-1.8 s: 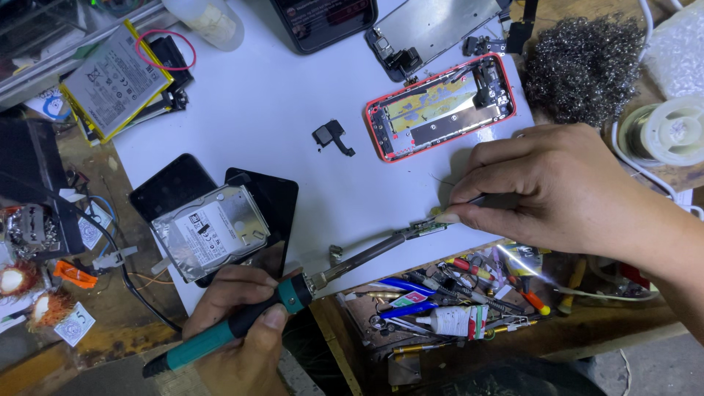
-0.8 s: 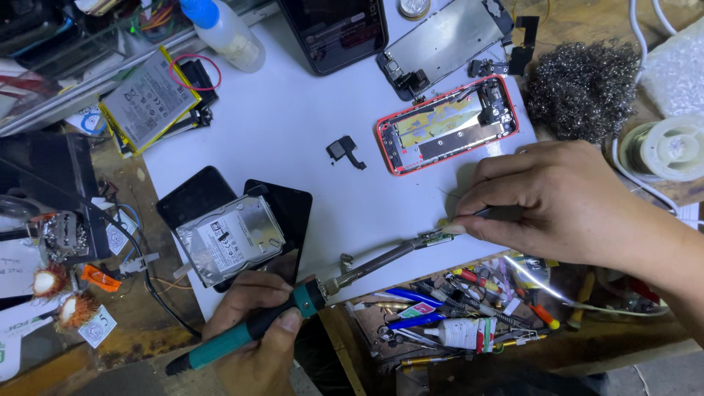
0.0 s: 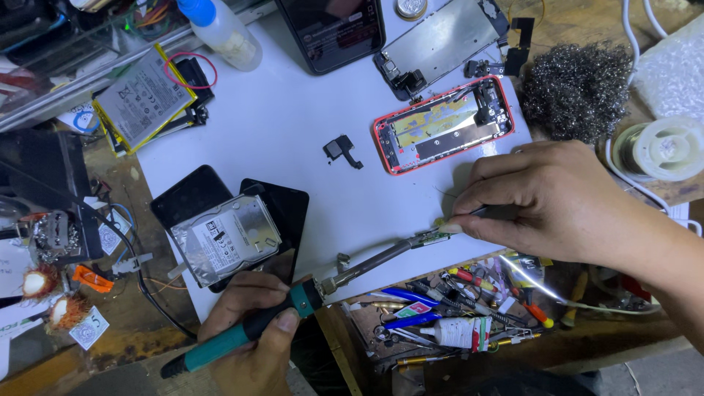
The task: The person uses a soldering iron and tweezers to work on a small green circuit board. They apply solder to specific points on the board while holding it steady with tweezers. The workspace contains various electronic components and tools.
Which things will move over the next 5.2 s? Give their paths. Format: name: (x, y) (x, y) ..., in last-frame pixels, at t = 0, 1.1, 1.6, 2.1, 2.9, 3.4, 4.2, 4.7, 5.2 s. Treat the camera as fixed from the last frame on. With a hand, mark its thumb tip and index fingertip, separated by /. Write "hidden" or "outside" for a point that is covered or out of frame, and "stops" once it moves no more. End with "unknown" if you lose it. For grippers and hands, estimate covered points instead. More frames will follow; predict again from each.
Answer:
left hand: (289, 309)/(277, 301) (270, 311)/(263, 298) (269, 305)/(261, 297) (272, 301)/(265, 297) (275, 301)/(267, 296) (282, 306)/(272, 299) stops

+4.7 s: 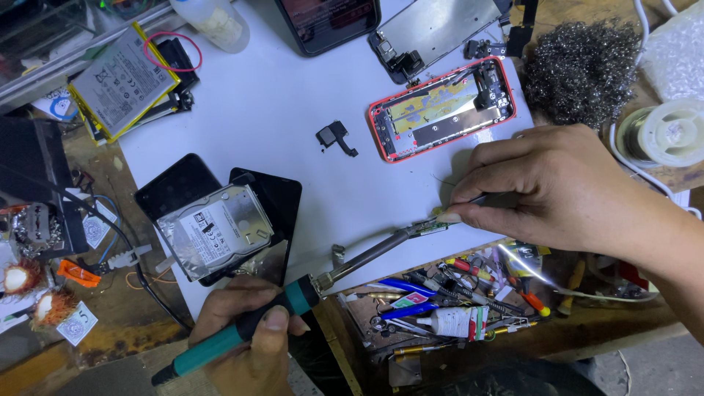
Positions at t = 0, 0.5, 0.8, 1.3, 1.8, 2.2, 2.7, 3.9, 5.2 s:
left hand: (277, 302)/(267, 295) (273, 301)/(264, 294) (273, 301)/(264, 291) (276, 302)/(265, 294) (280, 303)/(268, 296) (278, 304)/(266, 295) (274, 301)/(265, 293) (290, 326)/(271, 307) (286, 321)/(273, 302)

